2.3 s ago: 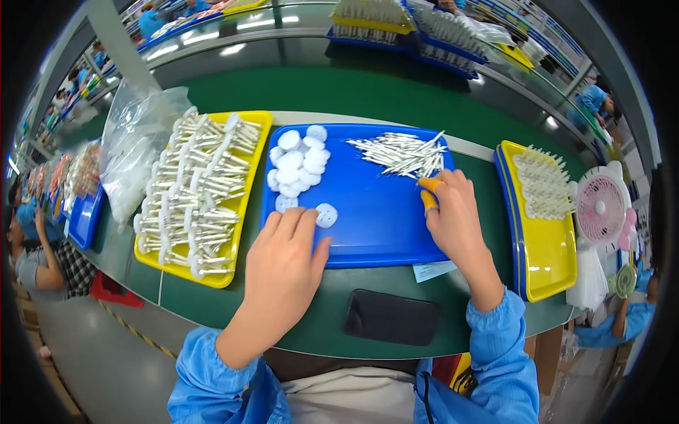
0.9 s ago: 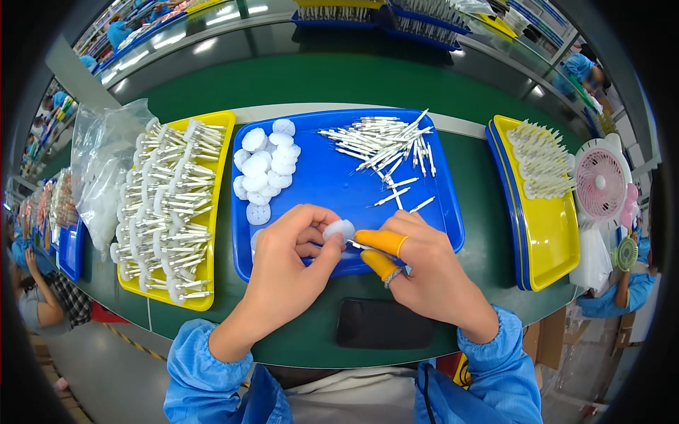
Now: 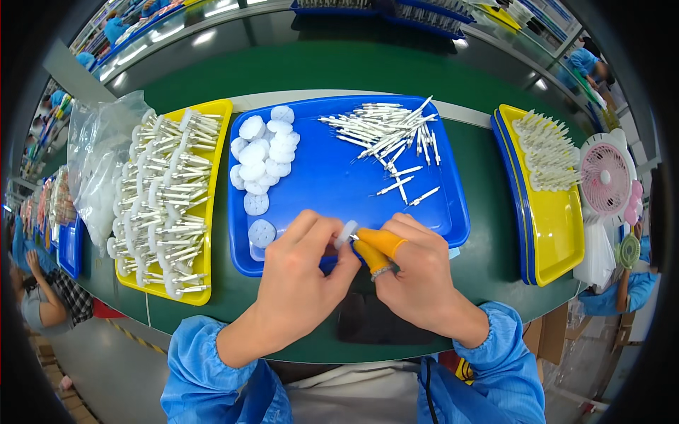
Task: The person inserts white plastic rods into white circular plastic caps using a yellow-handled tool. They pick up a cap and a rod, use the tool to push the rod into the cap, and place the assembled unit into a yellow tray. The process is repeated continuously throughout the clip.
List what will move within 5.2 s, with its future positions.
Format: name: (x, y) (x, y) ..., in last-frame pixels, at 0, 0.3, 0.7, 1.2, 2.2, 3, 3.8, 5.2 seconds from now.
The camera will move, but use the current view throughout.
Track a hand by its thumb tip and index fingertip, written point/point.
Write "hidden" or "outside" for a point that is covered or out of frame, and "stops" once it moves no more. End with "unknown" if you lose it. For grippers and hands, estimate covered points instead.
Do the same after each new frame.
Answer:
white round plastic cap: (346, 233) (327, 222) (339, 224) (341, 228) (335, 220) (340, 227) (335, 225) (344, 226)
thin white rod: (424, 196) (403, 210) (370, 231) (362, 232) (358, 243) hidden (358, 248) hidden
thin white rod: (395, 185) (395, 185) (395, 185) (395, 185) (383, 192) (356, 229) (359, 244) hidden
thin white rod: (406, 171) (406, 171) (406, 171) (406, 171) (406, 171) (406, 171) (406, 171) (355, 228)
left hand: (344, 246)/(342, 234) (332, 234)/(329, 219) (342, 233)/(345, 218) (344, 236)/(341, 223) (333, 230)/(332, 220) (338, 236)/(333, 227) (336, 237)/(334, 225) (340, 238)/(340, 227)
right hand: (379, 269)/(371, 253) (408, 216)/(400, 198) (394, 251)/(377, 228) (393, 262)/(375, 236) (401, 203)/(391, 190) (388, 251)/(371, 231) (384, 224)/(368, 210) (382, 262)/(369, 247)

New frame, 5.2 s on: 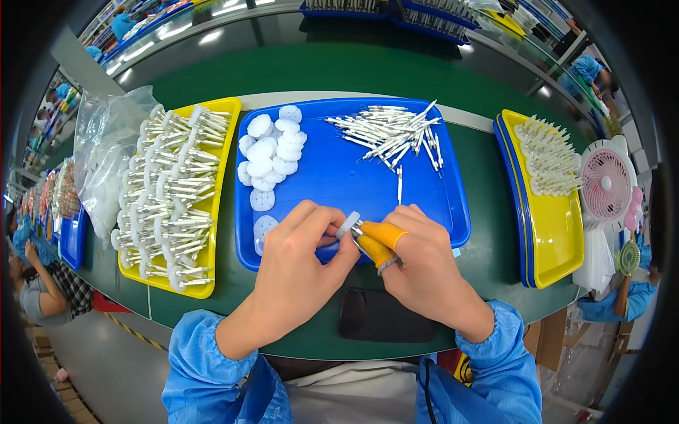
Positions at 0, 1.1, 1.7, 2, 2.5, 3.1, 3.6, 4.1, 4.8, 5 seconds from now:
white round plastic cap: (348, 224) (174, 203) (171, 211) stops
white round plastic cap: (265, 228) (265, 228) (319, 212) (361, 213) (356, 220) (358, 227) (339, 212) (345, 214) (353, 223) (352, 225)
thin white rod: (400, 187) (409, 193) (393, 216) (386, 230) (383, 226) (373, 232) (363, 228) (366, 237) hidden hidden
thin white rod: hidden hidden hidden hidden hidden hidden hidden (371, 215) (365, 226) (362, 230)
left hand: (344, 235)/(344, 224) (174, 217)/(161, 211) (313, 215)/(312, 195) (353, 224)/(355, 208) (356, 229)/(349, 219) (356, 239)/(354, 226) (334, 222)/(334, 211) (345, 222)/(346, 209) (353, 232)/(348, 222) (352, 235)/(349, 224)
right hand: (384, 260)/(372, 245) (430, 206)/(424, 189) (406, 232)/(390, 204) (399, 257)/(381, 225) (402, 257)/(385, 231) (392, 268)/(385, 252) (401, 204)/(390, 187) (398, 240)/(377, 212) (391, 253)/(379, 238) (386, 261)/(378, 247)

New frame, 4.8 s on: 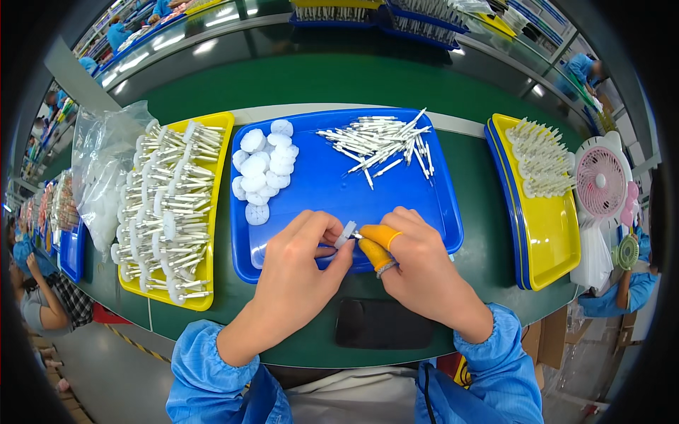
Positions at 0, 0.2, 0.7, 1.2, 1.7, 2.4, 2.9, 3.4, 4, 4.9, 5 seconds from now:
white round plastic cap: (345, 234) (345, 236) (336, 232) (333, 226) (338, 230) (343, 241) (329, 223) (327, 228) (329, 225) (336, 229) (335, 229)
thin white rod: (358, 236) (355, 240) (347, 235) (362, 245) (365, 249) (356, 246) (350, 244) (351, 249) (351, 251) (356, 256) (358, 255)
thin white rod: (388, 167) (388, 167) (388, 167) (362, 215) (357, 235) (350, 245) (351, 243) (350, 247) (357, 245) (362, 251) (362, 249)
thin white rod: hidden hidden hidden hidden hidden hidden hidden (408, 191) (375, 219) (358, 236) (357, 234)
left hand: (346, 243)/(340, 233) (345, 246)/(342, 235) (332, 242)/(331, 231) (337, 233)/(333, 224) (342, 238)/(339, 226) (338, 253)/(341, 241) (328, 231)/(328, 222) (332, 231)/(327, 225) (331, 233)/(323, 228) (335, 240)/(332, 230) (336, 240)/(330, 230)
right hand: (384, 263)/(372, 248) (380, 271)/(371, 257) (373, 248)/(359, 233) (394, 230)/(380, 211) (393, 261)/(371, 236) (377, 271)/(373, 264) (433, 170)/(424, 159) (421, 192)/(415, 184) (403, 235)/(392, 221) (390, 265)/(367, 237) (390, 262)/(367, 236)

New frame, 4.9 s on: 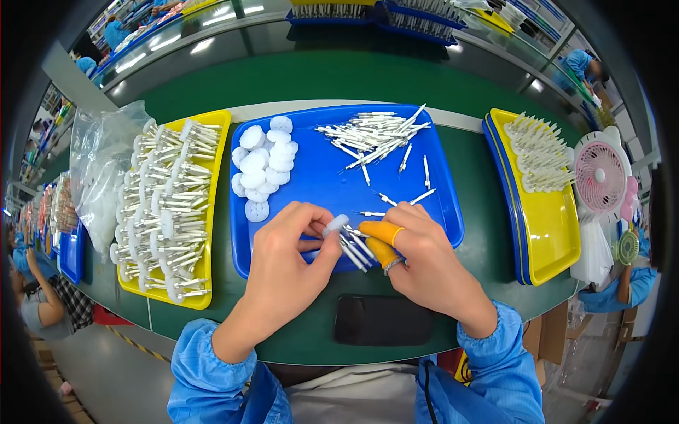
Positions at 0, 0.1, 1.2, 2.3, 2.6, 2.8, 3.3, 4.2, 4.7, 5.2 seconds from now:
white round plastic cap: (335, 225) (335, 225) (227, 170) (188, 129) stops
white round plastic cap: hidden hidden hidden (248, 162) (323, 208) (350, 219) (348, 228) (350, 240) (334, 227) (338, 232)
thin white rod: (387, 199) (387, 199) (397, 198) (386, 201) (374, 223) (375, 230) (367, 235) (357, 244) (355, 249) (366, 247)
thin white rod: (373, 214) (373, 214) (373, 214) (373, 214) (373, 214) (373, 214) (373, 214) (373, 214) (361, 231) (359, 234)
left hand: (335, 236)/(331, 226) (335, 236)/(330, 226) (227, 175)/(220, 170) (251, 178)/(247, 168) (311, 221)/(315, 206) (345, 224)/(346, 205) (348, 240)/(344, 226) (350, 252)/(346, 240) (334, 236)/(337, 223) (338, 241)/(339, 228)
right hand: (390, 261)/(367, 233) (390, 258)/(367, 232) (419, 212)/(411, 196) (404, 224)/(388, 196) (387, 241)/(376, 212) (391, 256)/(375, 222) (393, 263)/(378, 242) (378, 273)/(377, 266) (392, 253)/(374, 231) (394, 260)/(370, 235)

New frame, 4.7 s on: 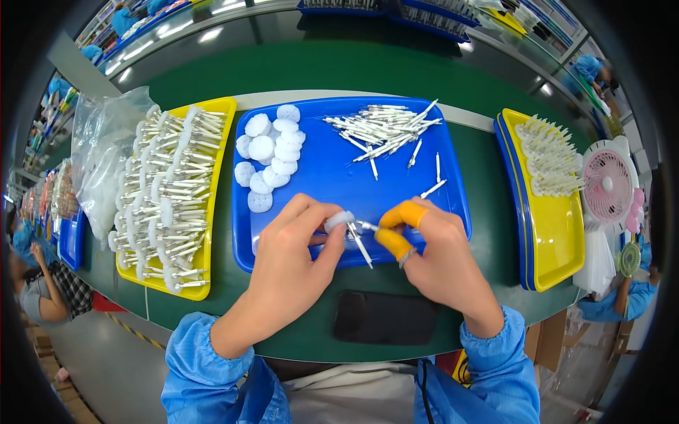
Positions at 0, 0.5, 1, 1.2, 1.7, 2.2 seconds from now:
white round plastic cap: (338, 220) (342, 226) (349, 229) (350, 235) (339, 219) (348, 228)
thin white rod: (360, 245) (370, 243) (359, 237) (358, 240) (357, 248) (364, 260)
thin white rod: (367, 226) (364, 229) (364, 230) (360, 237) (362, 243) (372, 254)
thin white rod: (433, 189) (433, 189) (433, 189) (433, 189) (419, 197) (366, 235)
left hand: (338, 230)/(342, 216) (342, 236)/(343, 222) (344, 241)/(344, 229) (350, 249)/(348, 235) (337, 228)/(338, 216) (346, 236)/(349, 224)
right hand: (397, 250)/(380, 227) (398, 257)/(375, 231) (386, 267)/(377, 254) (378, 268)/(372, 256) (437, 212)/(425, 195) (399, 261)/(375, 238)

